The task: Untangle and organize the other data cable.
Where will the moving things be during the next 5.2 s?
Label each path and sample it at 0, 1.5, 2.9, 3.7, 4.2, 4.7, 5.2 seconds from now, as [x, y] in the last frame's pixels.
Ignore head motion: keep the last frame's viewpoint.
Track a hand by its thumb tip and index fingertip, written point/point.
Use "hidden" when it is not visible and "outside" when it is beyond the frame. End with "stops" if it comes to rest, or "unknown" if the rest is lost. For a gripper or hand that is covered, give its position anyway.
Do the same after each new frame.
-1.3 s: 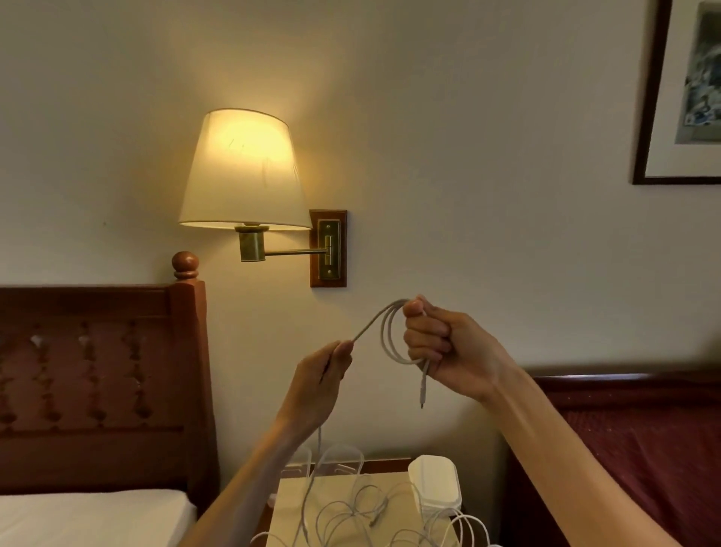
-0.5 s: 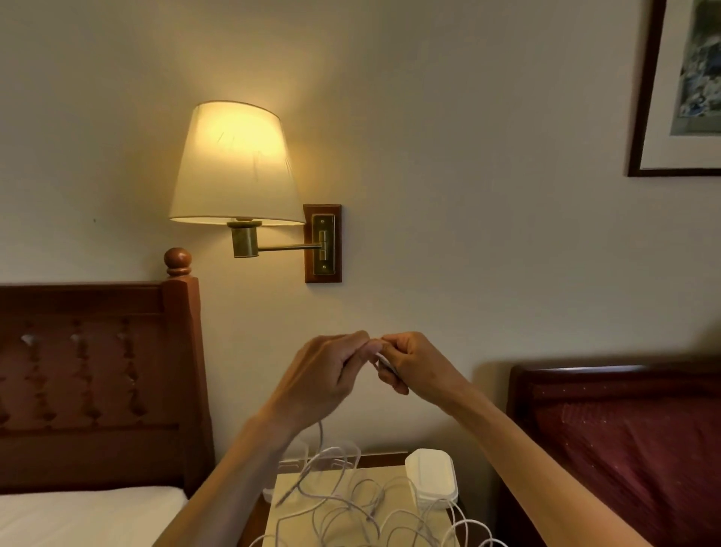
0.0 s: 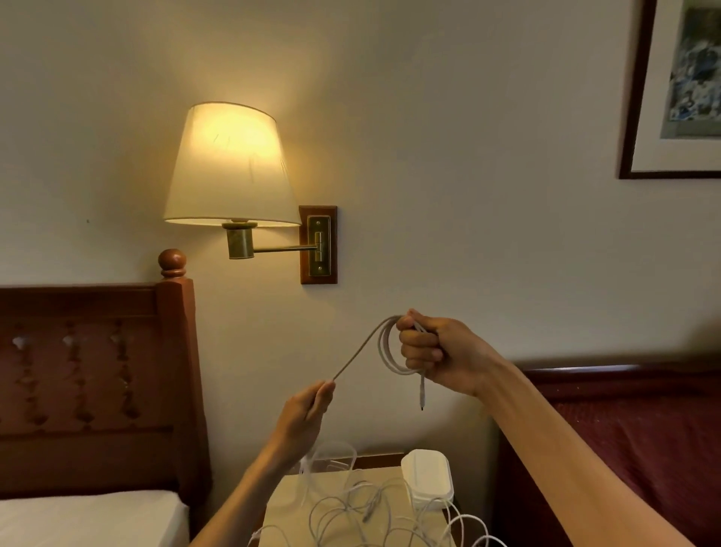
gray data cable: [392, 344] [371, 357] [340, 348] [367, 355] [346, 368] [348, 353] [368, 365]
left hand: [333, 381]/[331, 408] [361, 325]/[369, 354] [320, 318]/[336, 348] [324, 363]/[338, 355] [332, 364]/[345, 364] [341, 347]/[354, 367] [339, 380]/[347, 359]
right hand: [408, 312]/[409, 326] [373, 313]/[363, 340] [354, 366]/[358, 319] [384, 334]/[370, 352] [364, 349]/[349, 369] [366, 333]/[354, 345] [388, 343]/[374, 355]

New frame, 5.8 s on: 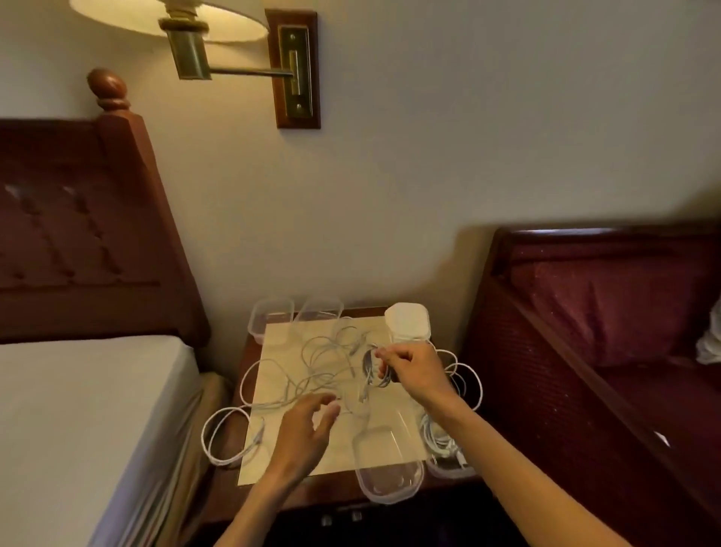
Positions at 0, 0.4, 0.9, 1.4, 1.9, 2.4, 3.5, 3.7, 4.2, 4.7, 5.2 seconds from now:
gray data cable: [375, 369] [368, 432] [372, 433] [374, 430] [374, 430] [374, 430] hidden hidden hidden hidden hidden
white USB cable: [349, 408] [349, 408] [349, 408] [345, 404] [339, 243] [337, 222] [320, 186] [330, 194] [335, 228] [352, 173] [379, 237]
left hand: [337, 403]/[337, 397] [335, 480]/[326, 440] [333, 482]/[327, 446] [321, 418]/[326, 413] [308, 242]/[312, 238] [277, 248]/[286, 237] [305, 216]/[305, 189] [314, 200]/[318, 213] [317, 221]/[313, 192] [315, 201]/[317, 222] [378, 301]/[359, 313]
right hand: [379, 350]/[377, 374] [384, 507]/[378, 481] [379, 461]/[374, 452] [403, 382]/[406, 377] [390, 308]/[384, 310] [375, 252]/[376, 254] [352, 196]/[349, 205] [350, 207]/[351, 224] [379, 200]/[387, 233] [399, 173]/[410, 191] [386, 174]/[369, 200]

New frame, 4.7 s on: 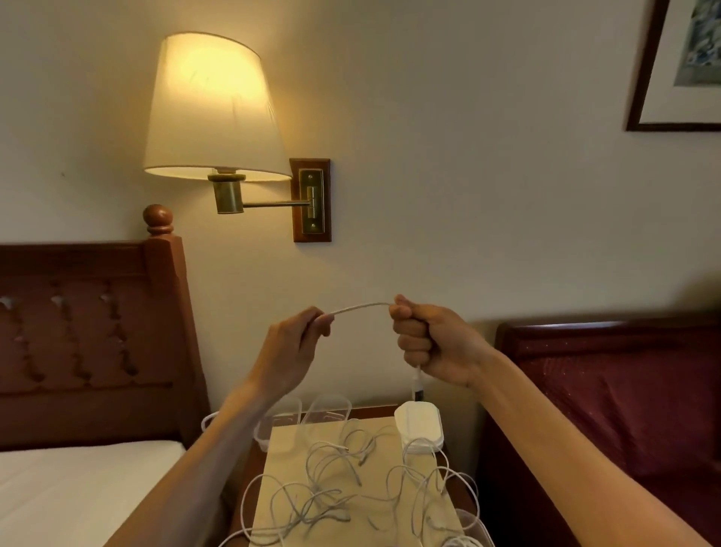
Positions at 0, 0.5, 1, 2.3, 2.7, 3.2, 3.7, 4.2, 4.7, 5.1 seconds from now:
white USB cable: [358, 307] [383, 367] [359, 341] [358, 330] [372, 312] [390, 338] [367, 348] [395, 282] [380, 296] [354, 318]
left hand: [326, 317]/[327, 335] [384, 414]/[366, 425] [343, 297]/[343, 313] [348, 291]/[346, 308] [329, 316]/[332, 343] [386, 365]/[364, 381] [370, 313]/[345, 324] [332, 341]/[332, 371] [401, 355]/[369, 382] [346, 279]/[356, 274]
right hand: [398, 295]/[408, 314] [387, 295]/[373, 318] [372, 318]/[363, 345] [372, 299]/[360, 328] [391, 278]/[392, 290] [377, 294]/[368, 320] [370, 304]/[359, 341] [417, 244]/[415, 258] [378, 258]/[365, 284] [369, 277]/[361, 311]

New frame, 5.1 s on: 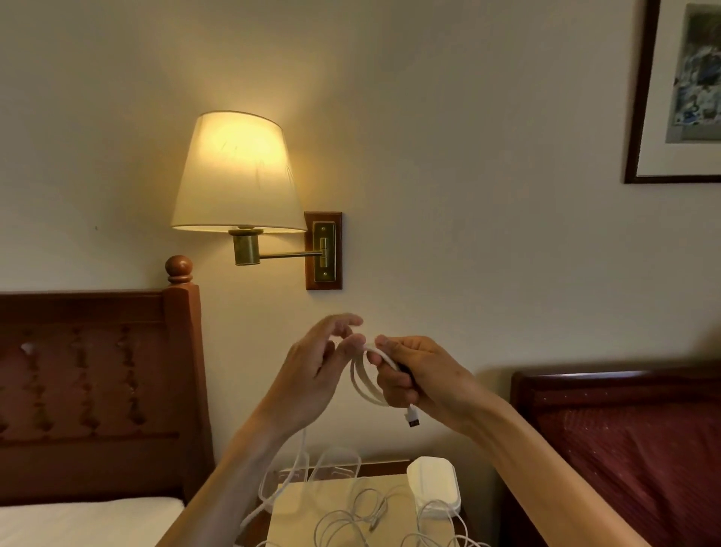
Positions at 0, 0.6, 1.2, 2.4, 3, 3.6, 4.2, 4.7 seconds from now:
white USB cable: [367, 376] [375, 364] [397, 348] [401, 345] [366, 387] [374, 369] [374, 354] [371, 355]
left hand: [361, 337]/[369, 331] [362, 330]/[379, 352] [366, 432]/[358, 446] [367, 440]/[346, 466] [364, 346]/[347, 368] [345, 363]/[348, 366] [369, 355]/[384, 363] [375, 421]/[368, 373]
right hand: [382, 335]/[375, 370] [393, 322]/[396, 346] [401, 309]/[387, 338] [415, 307]/[404, 333] [377, 341]/[372, 380] [396, 333]/[397, 356] [396, 318]/[390, 341] [381, 313]/[379, 341]

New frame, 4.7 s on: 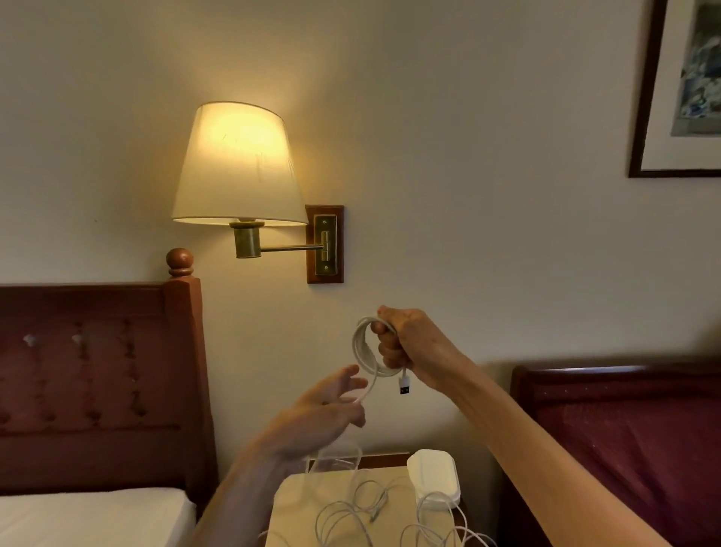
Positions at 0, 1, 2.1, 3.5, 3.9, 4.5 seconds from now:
white USB cable: [372, 347] [363, 349] [360, 355] [369, 362] [371, 369] [395, 477]
left hand: [376, 413]/[369, 366] [345, 308]/[362, 340] [341, 311]/[352, 351] [346, 322]/[354, 364] [349, 329]/[373, 368] [333, 490]/[354, 508]
right hand: [382, 306]/[380, 334] [374, 314]/[361, 331] [372, 340]/[375, 340] [389, 364]/[377, 363] [388, 368]/[368, 360] [409, 468]/[399, 464]

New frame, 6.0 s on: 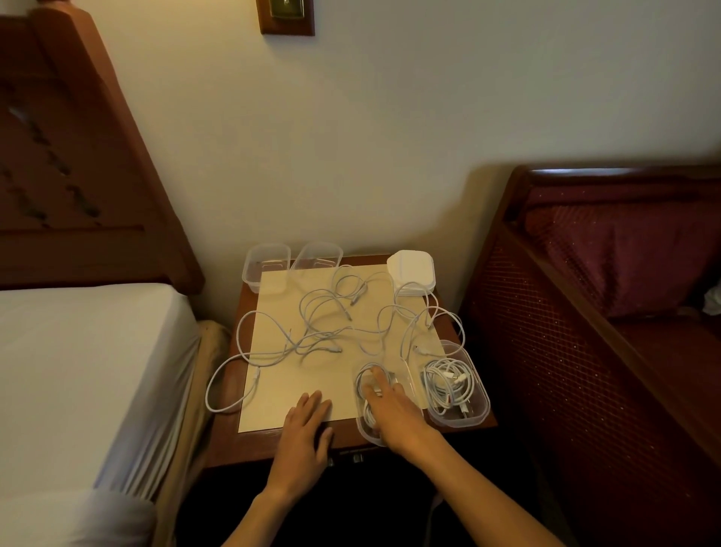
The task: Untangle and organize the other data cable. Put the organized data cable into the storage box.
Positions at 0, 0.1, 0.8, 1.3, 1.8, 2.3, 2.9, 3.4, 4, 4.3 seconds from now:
white USB cable: [368, 403] [368, 401] [388, 409] [388, 409] [388, 409] [388, 409] [388, 409] [388, 409] hidden hidden
clear plastic storage box: [317, 263] [317, 263] [317, 263] [312, 261] [313, 318] [307, 389] [316, 403] [316, 403] [316, 403] hidden
thin white data cable: [406, 316] [406, 316] [406, 316] [406, 316] [406, 316] [406, 316] [395, 312] [368, 222] [350, 61] [318, 108]
left hand: [331, 425]/[332, 396] [331, 425]/[333, 399] [329, 386]/[324, 380] [329, 387]/[314, 359] [281, 363]/[296, 363] [282, 391]/[290, 374] [303, 361]/[298, 347] [362, 256]/[351, 220] [295, 48]/[303, 42] [284, 123]/[264, 70]
right hand: [390, 415]/[366, 382] [392, 415]/[365, 385] [316, 277]/[316, 277] [320, 271]/[313, 271] [328, 355]/[321, 350] [321, 436]/[315, 429] [401, 309]/[402, 302] [382, 208]/[380, 215] [398, 168]/[395, 172] [388, 97]/[381, 112]

